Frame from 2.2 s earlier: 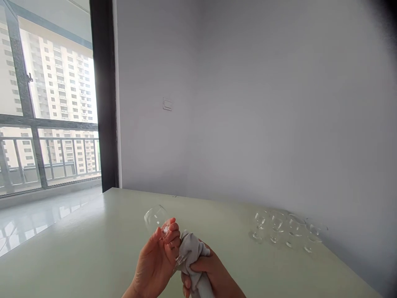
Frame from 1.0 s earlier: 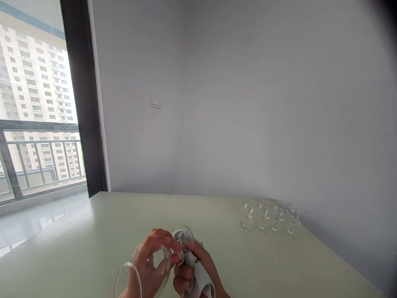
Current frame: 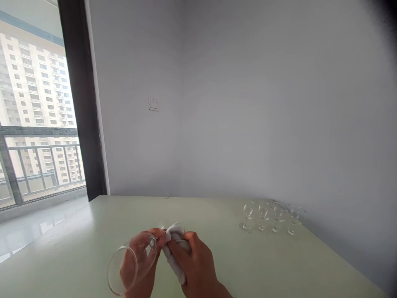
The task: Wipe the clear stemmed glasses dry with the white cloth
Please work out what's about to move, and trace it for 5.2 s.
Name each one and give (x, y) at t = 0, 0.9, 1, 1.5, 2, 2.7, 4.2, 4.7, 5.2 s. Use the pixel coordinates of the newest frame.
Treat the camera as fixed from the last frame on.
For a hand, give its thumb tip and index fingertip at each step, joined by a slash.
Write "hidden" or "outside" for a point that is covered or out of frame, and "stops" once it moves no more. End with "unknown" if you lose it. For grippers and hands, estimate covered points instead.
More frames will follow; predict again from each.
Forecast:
white cloth: (176, 250) (168, 261) (169, 262) (174, 258) (175, 262) (176, 269) (191, 260) stops
clear stemmed glass: (141, 257) (151, 228) (149, 227) (154, 228) (151, 228) (150, 230) (209, 218) (239, 218) (235, 217)
left hand: (162, 241)/(148, 238) (157, 229)/(157, 230) (153, 227)/(152, 230) (161, 233)/(162, 232) (156, 229)/(155, 228) (155, 234)/(157, 225) (185, 250)/(180, 240) (185, 258)/(186, 261) unknown
right hand: (181, 267)/(167, 240) (174, 274)/(160, 247) (176, 274)/(161, 249) (177, 269)/(166, 240) (180, 270)/(168, 247) (180, 274)/(171, 264) (204, 226)/(203, 226) (236, 225)/(233, 231) (231, 221)/(233, 226)

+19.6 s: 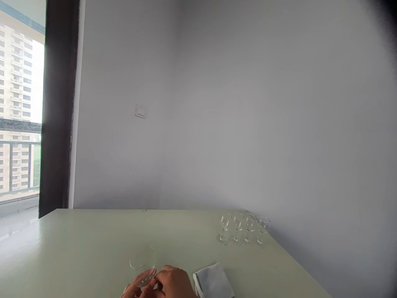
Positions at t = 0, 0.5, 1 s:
clear stemmed glass: (145, 269) (136, 264) (126, 259)
clear stemmed glass: (223, 228) (225, 226) (199, 225)
right hand: (156, 291)/(153, 285) (220, 229)/(220, 230) (194, 228)/(194, 232)

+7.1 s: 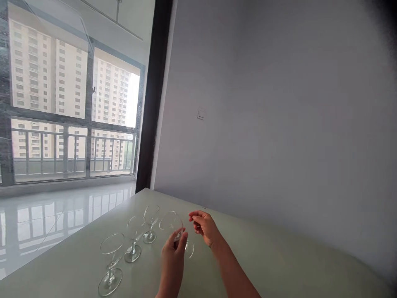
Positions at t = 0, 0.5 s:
left hand: (186, 232)/(184, 231) (178, 230)/(173, 229)
right hand: (193, 217)/(189, 217) (173, 239)/(175, 242)

